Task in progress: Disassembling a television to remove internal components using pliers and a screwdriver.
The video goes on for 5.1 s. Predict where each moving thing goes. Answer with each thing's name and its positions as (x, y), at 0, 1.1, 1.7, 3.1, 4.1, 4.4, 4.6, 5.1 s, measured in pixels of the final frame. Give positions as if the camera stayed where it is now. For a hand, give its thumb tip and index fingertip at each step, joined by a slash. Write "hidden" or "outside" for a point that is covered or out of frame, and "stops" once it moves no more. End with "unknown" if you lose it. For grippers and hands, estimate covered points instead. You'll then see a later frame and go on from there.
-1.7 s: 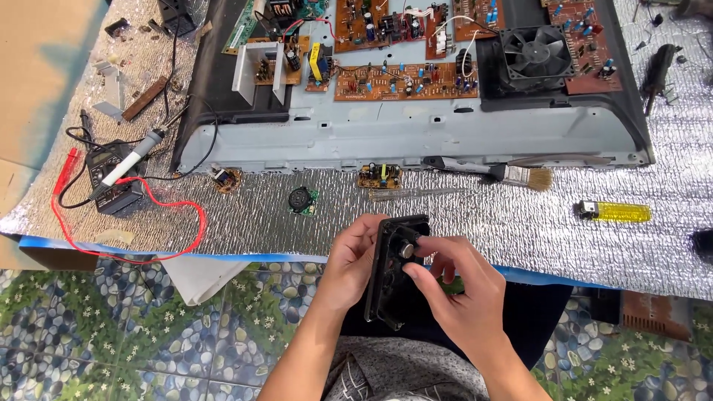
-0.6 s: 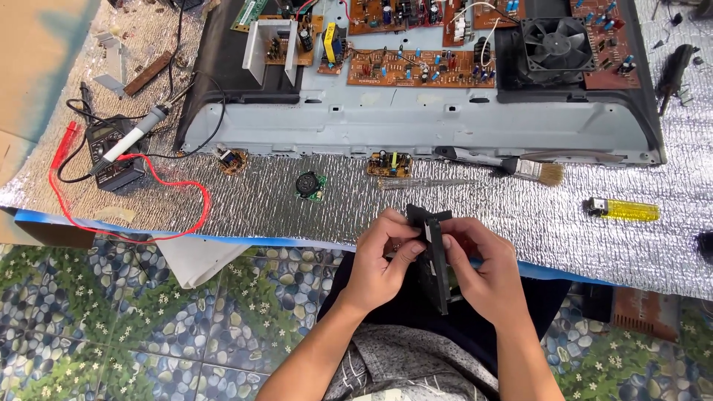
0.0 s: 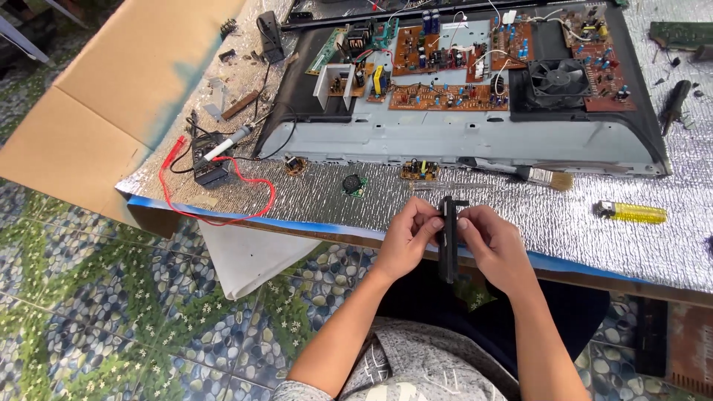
black plastic cover panel: (448, 238) (481, 215) (483, 222) (478, 212) (485, 210) stops
left hand: (442, 220)/(440, 217) (424, 287)/(428, 291) (417, 261)/(392, 249) (427, 257)/(413, 237) (427, 251)/(408, 246) (422, 257)/(422, 241) (423, 256)/(418, 233) (423, 254)/(434, 242)
right hand: (466, 225)/(456, 223) (522, 218)/(492, 209) (521, 234)/(496, 220) (518, 233)/(488, 217) (524, 232)/(494, 212) stops

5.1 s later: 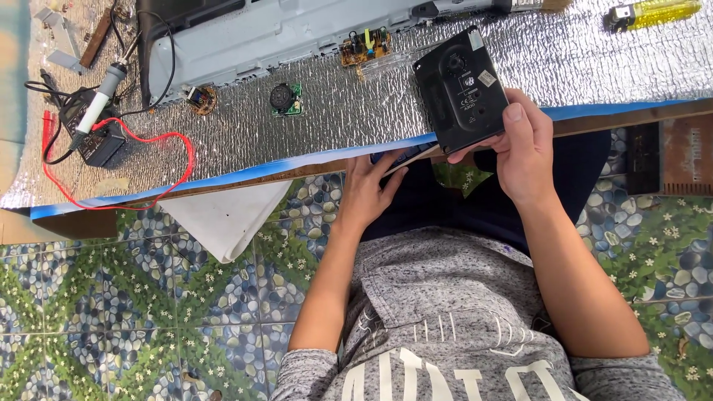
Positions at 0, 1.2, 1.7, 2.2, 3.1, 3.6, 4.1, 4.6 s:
black plastic cover panel: (461, 90) (463, 89) (462, 87) (456, 91) (464, 107) (469, 139) (539, 123) (477, 56)
left hand: (403, 167)/(411, 150) (404, 172)/(399, 156) (406, 170)/(393, 143) (400, 173)/(385, 144) (400, 177)/(376, 151) (444, 244)/(449, 237) (378, 202)/(373, 182) (439, 75)/(422, 12)
right hand: (515, 106)/(474, 89) (512, 107)/(472, 90) (510, 105)/(471, 86) (503, 108)/(464, 90) (521, 118)/(481, 105) (508, 148)/(488, 137) (577, 157)/(568, 112) (509, 41)/outside

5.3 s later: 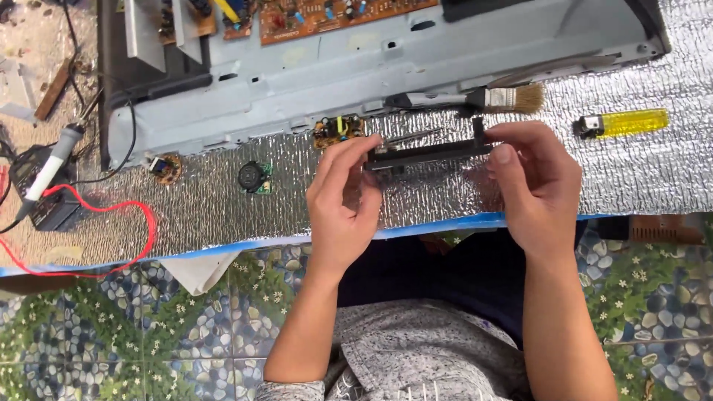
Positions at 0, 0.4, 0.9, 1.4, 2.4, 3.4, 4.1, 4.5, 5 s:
black plastic cover panel: (429, 155) (418, 174) (413, 181) (414, 190) (430, 131) (419, 147) (417, 141) (445, 160) (444, 162)
thin translucent stick: hidden hidden hidden hidden hidden (565, 65) (445, 162) (436, 162) (424, 140)
left hand: (369, 170)/(375, 137) (358, 204)/(364, 169) (373, 216)/(369, 201) (380, 229)/(377, 211) (390, 174)/(381, 144) (395, 181)/(377, 151) (408, 184)/(386, 164) (415, 200)/(404, 174) (416, 198)/(408, 175)
right hand: (502, 150)/(492, 137) (479, 185)/(480, 164) (468, 209)/(472, 194) (463, 201)/(466, 193) (598, 136)/(641, 79) (573, 89)/(586, 80) (461, 177)/(470, 176) (451, 192)/(476, 170) (453, 183)/(454, 180)

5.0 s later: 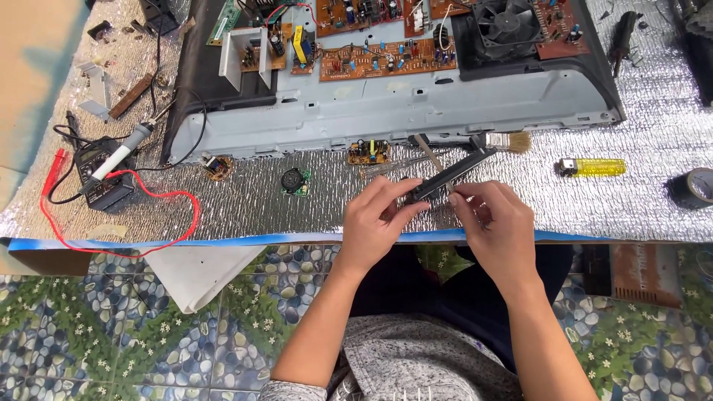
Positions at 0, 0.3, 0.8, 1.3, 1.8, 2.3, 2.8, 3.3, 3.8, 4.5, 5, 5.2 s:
thin translucent stick: (435, 162) (447, 180) (444, 174) (447, 179) (450, 181) (444, 179) (445, 180) (449, 181) (456, 185) (460, 183) (453, 196) (411, 199)
left hand: (426, 202)/(422, 180) (427, 201)/(417, 174) (427, 203)/(423, 181) (426, 201)/(422, 179) (430, 205)/(419, 173) (437, 214)/(417, 168) (433, 222)/(430, 191) (417, 191)/(405, 164) (412, 192)/(405, 175) (415, 190)/(407, 182) (420, 202)/(414, 177) (427, 206)/(414, 172)
right hand: (455, 197)/(456, 193) (461, 209)/(469, 192) (476, 201)/(477, 185) (472, 213)/(472, 206) (470, 212)/(480, 200) (470, 212)/(480, 204) (473, 211)/(474, 205) (473, 206)/(470, 197) (477, 202)/(474, 194) (481, 201)/(479, 183) (472, 197)/(474, 187) (459, 188)/(464, 167)

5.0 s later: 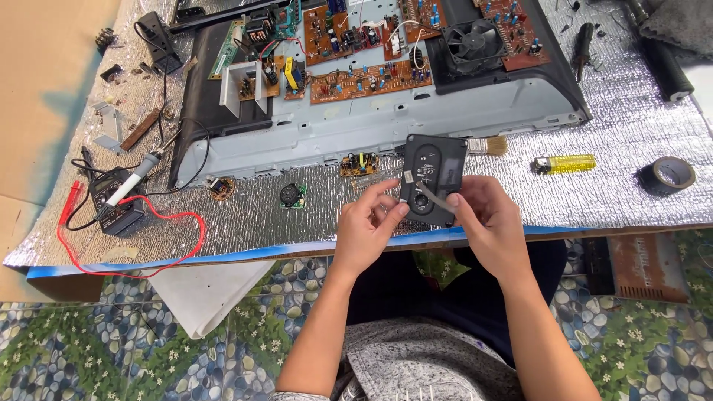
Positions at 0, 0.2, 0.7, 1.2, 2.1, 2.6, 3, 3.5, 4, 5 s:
black plastic cover panel: (432, 178) (421, 177) (413, 182) (419, 184) (419, 184) (419, 184) (419, 184) (419, 184) (407, 194) (418, 184)
thin translucent stick: (436, 199) (397, 204) (387, 193) (388, 194) (380, 191) (338, 191) (334, 184) (466, 246) (492, 176) (444, 207)
left hand: (405, 206)/(399, 184) (412, 209)/(398, 179) (394, 195)/(392, 182) (381, 198)/(380, 177) (372, 195)/(373, 188) (328, 195)/(321, 187) (322, 219)/(304, 218) (435, 262)/(422, 264) (422, 231)/(392, 194) (409, 217)/(399, 216)
right hand: (452, 199)/(454, 189) (439, 190)/(442, 172) (432, 200)/(428, 177) (452, 190)/(442, 176) (455, 187)/(437, 166) (423, 231)/(416, 170) (463, 206)/(453, 179) (439, 256)/(415, 250) (490, 214)/(496, 207) (470, 213)/(466, 210)

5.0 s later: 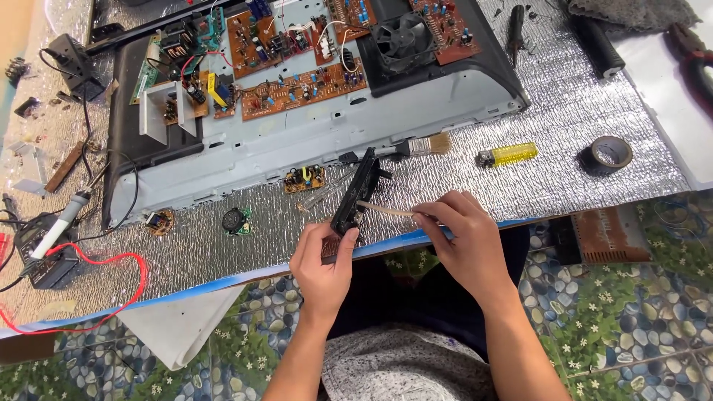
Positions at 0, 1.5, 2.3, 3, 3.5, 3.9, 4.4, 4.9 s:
black plastic cover panel: (358, 192) (372, 198) (371, 195) (372, 196) (371, 194) (371, 196) (370, 196) (389, 189)
thin translucent stick: (390, 211) (397, 204) (389, 205) (394, 206) (396, 206) (398, 206) (410, 206) (379, 197)
left hand: (355, 226)/(345, 226) (375, 239)/(365, 231) (375, 236)/(365, 229) (373, 236)/(365, 228) (373, 236)/(364, 227) (374, 237)/(364, 227) (364, 239)/(366, 227) (398, 236)/(390, 227)
right hand: (417, 213)/(412, 211) (403, 209)/(395, 204) (408, 209)/(402, 207) (417, 212)/(412, 203) (417, 208)/(412, 199) (421, 210)/(408, 199) (448, 211)/(426, 183) (439, 204)/(423, 185)

